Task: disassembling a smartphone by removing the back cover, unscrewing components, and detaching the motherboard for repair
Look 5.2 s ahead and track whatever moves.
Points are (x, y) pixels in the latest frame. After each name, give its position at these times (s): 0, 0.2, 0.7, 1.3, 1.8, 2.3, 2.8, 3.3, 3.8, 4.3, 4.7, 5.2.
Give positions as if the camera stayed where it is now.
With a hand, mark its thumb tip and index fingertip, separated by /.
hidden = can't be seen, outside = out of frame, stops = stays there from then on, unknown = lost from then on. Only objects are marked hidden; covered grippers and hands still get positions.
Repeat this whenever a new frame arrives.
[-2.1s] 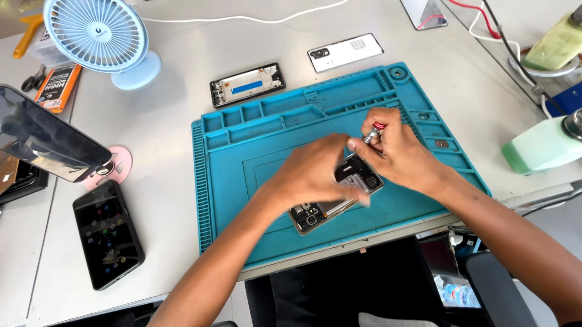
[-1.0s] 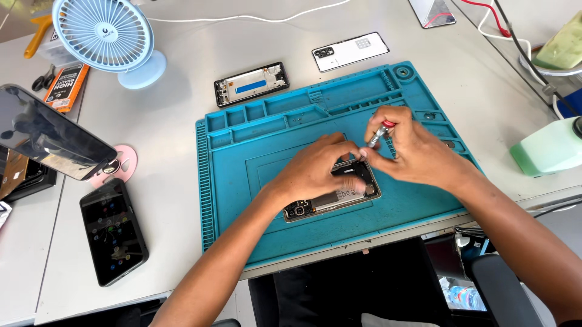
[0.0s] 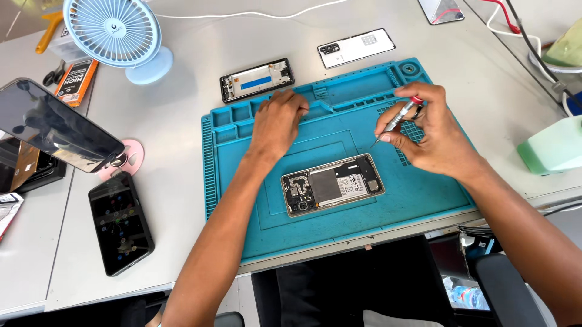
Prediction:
silver precision screwdriver with red cap: (395, 123) (390, 128) (381, 134) (373, 130) (377, 128) (380, 129) (378, 134) (398, 119) (391, 129) (377, 146) (375, 149) (380, 147)
left hand: (300, 111)/(303, 113) (293, 116)/(305, 114) (364, 154)/(368, 151) (364, 153)/(366, 152) (363, 154)/(367, 152) (361, 154)/(367, 151) (364, 153)/(368, 150) (363, 148)/(363, 151) (297, 115)/(306, 114) (364, 166)/(365, 158) stops
right hand: (382, 136)/(398, 99) (379, 141)/(391, 102) (372, 144)/(376, 106) (362, 136)/(368, 113) (370, 134)/(371, 115) (373, 137)/(376, 109) (376, 144)/(377, 115) (381, 133)/(406, 99) (375, 144)/(385, 104) (368, 158)/(367, 121) (365, 160)/(365, 126) (371, 154)/(373, 134)

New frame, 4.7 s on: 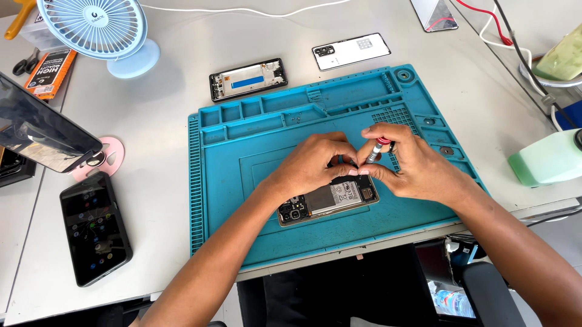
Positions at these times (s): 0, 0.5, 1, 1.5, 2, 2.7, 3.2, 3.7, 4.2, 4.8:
silver precision screwdriver with red cap: (372, 157) (378, 155) (382, 155) (383, 157) (381, 158) (417, 133) (421, 129) (403, 146) (382, 167) (380, 165)
left hand: (358, 173)/(356, 166) (358, 172)/(358, 164) (356, 171)/(361, 167) (358, 176)/(365, 172) (364, 186)/(365, 177) (360, 169)/(361, 160) (355, 169)/(357, 166) (308, 129)/(315, 121) (292, 118)/(291, 111) (349, 175)/(352, 164)
right hand: (362, 168)/(363, 134) (368, 162)/(371, 142) (363, 172)/(384, 144) (368, 170)/(388, 146) (368, 171)/(383, 142) (393, 144)/(439, 115) (398, 136)/(445, 110) (387, 161)/(416, 125) (373, 177)/(384, 147) (368, 175)/(380, 153)

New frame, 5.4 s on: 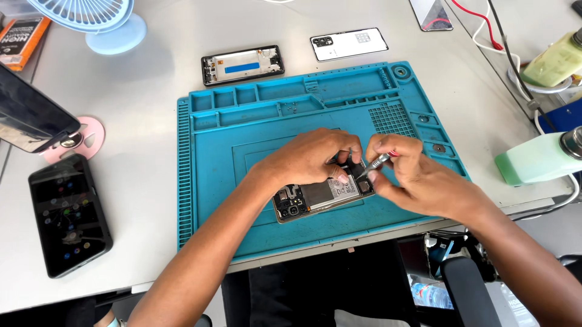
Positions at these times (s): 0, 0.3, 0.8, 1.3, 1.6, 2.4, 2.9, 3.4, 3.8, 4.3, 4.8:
silver precision screwdriver with red cap: (374, 165) (376, 163) (376, 159) (381, 160) (374, 167) (401, 155) (394, 162) stops
left hand: (349, 180)/(354, 161) (348, 178)/(355, 163) (351, 179)/(353, 171) (349, 181)/(356, 172) (357, 182)/(362, 174) (361, 178)/(360, 177) (297, 110)/(300, 113) (282, 104)/(292, 104) (309, 119)/(318, 114) (358, 187)/(363, 166) (354, 185)/(362, 179)
right hand: (372, 170)/(378, 150) (373, 168)/(382, 148) (368, 166)/(373, 146) (371, 169)/(381, 152) (371, 173)/(376, 154) (381, 168)/(411, 145) (381, 168)/(399, 144) (374, 169)/(397, 141) (376, 160)/(394, 134) (377, 162)/(396, 139) (386, 167)/(405, 153)

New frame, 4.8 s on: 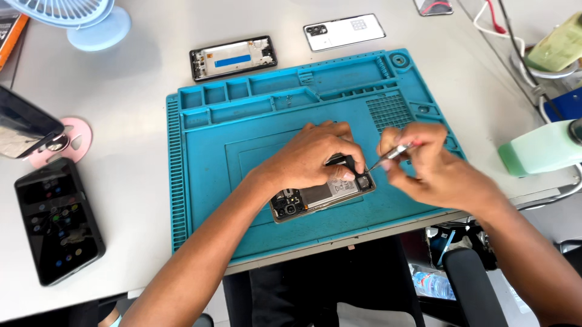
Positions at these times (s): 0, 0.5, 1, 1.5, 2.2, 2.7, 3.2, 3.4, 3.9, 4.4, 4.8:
silver precision screwdriver with red cap: (391, 155) (393, 155) (392, 156) (398, 155) (426, 152) (401, 167) (396, 171) (395, 170) (401, 176) (404, 174) (405, 170)
left hand: (353, 182)/(361, 175) (353, 178)/(358, 179) (355, 176)/(364, 171) (368, 182)/(369, 172) (311, 117)/(315, 117) (271, 102)/(282, 101) (288, 103)/(295, 100) (346, 162)/(351, 144) (366, 204)/(371, 171) (376, 195)/(376, 183) (375, 193)/(377, 187)
right hand: (386, 163)/(406, 149) (386, 159)/(406, 140) (383, 161)/(404, 144) (384, 167)/(405, 143) (406, 165)/(448, 131) (387, 179)/(409, 142) (381, 179)/(394, 148) (379, 176)/(392, 154) (391, 182)/(406, 158) stops

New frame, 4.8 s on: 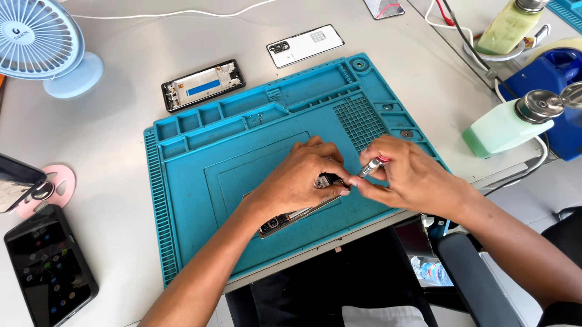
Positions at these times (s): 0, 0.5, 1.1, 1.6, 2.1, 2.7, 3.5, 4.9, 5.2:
silver precision screwdriver with red cap: (367, 169) (368, 171) (390, 164) (360, 179) (357, 181) (357, 177) (350, 171) (354, 193) (352, 185)
left hand: (348, 194)/(349, 187) (346, 192)/(347, 187) (349, 181)/(348, 173) (247, 109)/(247, 110) (253, 115)/(249, 118) (254, 117)/(253, 118) (326, 227)/(329, 156) stops
right hand: (361, 180)/(364, 159) (363, 181)/(370, 158) (371, 178)/(407, 151) (353, 187)/(363, 161) (343, 191)/(354, 180) (348, 182)/(355, 163) (344, 182)/(341, 169) (349, 191)/(356, 183) (353, 189)/(350, 166)

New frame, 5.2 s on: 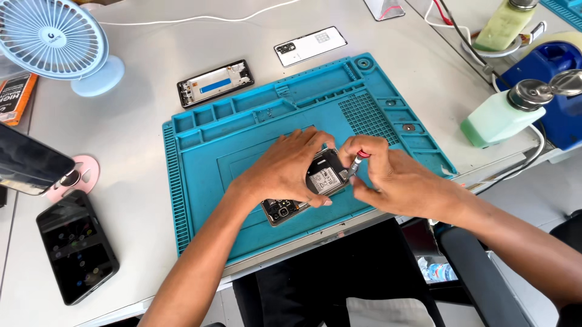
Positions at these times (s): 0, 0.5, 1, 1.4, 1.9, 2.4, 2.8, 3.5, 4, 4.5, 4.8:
silver precision screwdriver with red cap: (354, 167) (358, 160) (357, 164) (399, 128) (378, 147) hidden hidden (372, 149) stops
left hand: (328, 208)/(333, 146) (327, 210)/(332, 155) (347, 191)/(348, 173) (341, 168)/(342, 173) (261, 114)/(268, 110) (256, 225)/(281, 185) (262, 217)/(282, 180) (282, 191)/(279, 182) (260, 213)/(279, 179) (257, 212)/(282, 178) (263, 218)/(288, 177)
right hand: (355, 174)/(352, 151) (351, 169)/(354, 145) (350, 180)/(355, 153) (374, 143)/(409, 108) (368, 140)/(352, 120) (327, 159)/(313, 148) (330, 158)/(316, 149) (312, 187)/(300, 169) (289, 189)/(290, 168) (292, 189)/(299, 169) (290, 197)/(296, 179)

